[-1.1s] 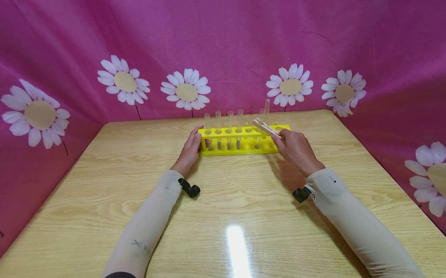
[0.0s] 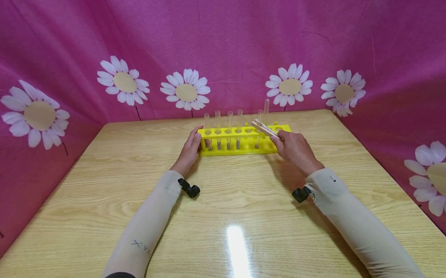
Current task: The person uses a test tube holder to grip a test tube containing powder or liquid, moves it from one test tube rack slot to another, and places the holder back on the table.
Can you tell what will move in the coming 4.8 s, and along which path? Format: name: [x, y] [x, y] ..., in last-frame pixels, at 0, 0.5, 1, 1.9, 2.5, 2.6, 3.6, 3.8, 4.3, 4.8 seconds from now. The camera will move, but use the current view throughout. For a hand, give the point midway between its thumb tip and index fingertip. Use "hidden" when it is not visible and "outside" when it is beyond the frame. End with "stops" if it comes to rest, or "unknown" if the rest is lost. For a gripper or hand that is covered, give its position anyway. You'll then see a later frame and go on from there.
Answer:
wooden test tube holder: [269, 131] [268, 132] [269, 130] [272, 124] [273, 120] [274, 119] [278, 117] [279, 116] [283, 114] [288, 112]
right hand: [274, 141] [274, 143] [273, 140] [275, 135] [277, 132] [277, 132] [280, 128] [281, 128] [285, 125] [288, 122]

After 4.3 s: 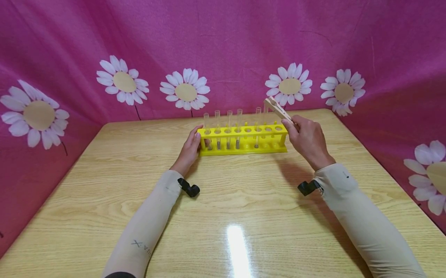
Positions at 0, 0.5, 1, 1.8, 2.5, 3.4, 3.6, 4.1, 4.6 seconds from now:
wooden test tube holder: [283, 114] [287, 111] [292, 109] [300, 108] [300, 113] [299, 119] [299, 120] [300, 122] [301, 130]
right hand: [285, 124] [288, 122] [292, 119] [299, 119] [301, 119] [303, 123] [303, 124] [302, 126] [301, 132]

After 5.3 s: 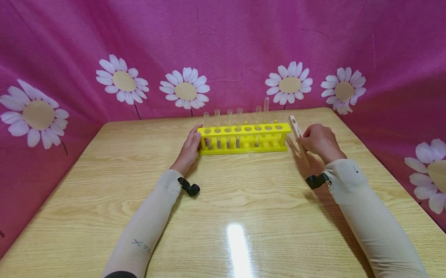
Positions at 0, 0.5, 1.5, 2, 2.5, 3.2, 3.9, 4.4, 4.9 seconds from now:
wooden test tube holder: [300, 138] [300, 142] [301, 151] [301, 152] [301, 153] [299, 156] stops
right hand: [299, 141] [299, 144] [300, 150] [300, 152] [300, 153] [299, 155] [297, 156] [297, 155] [297, 151]

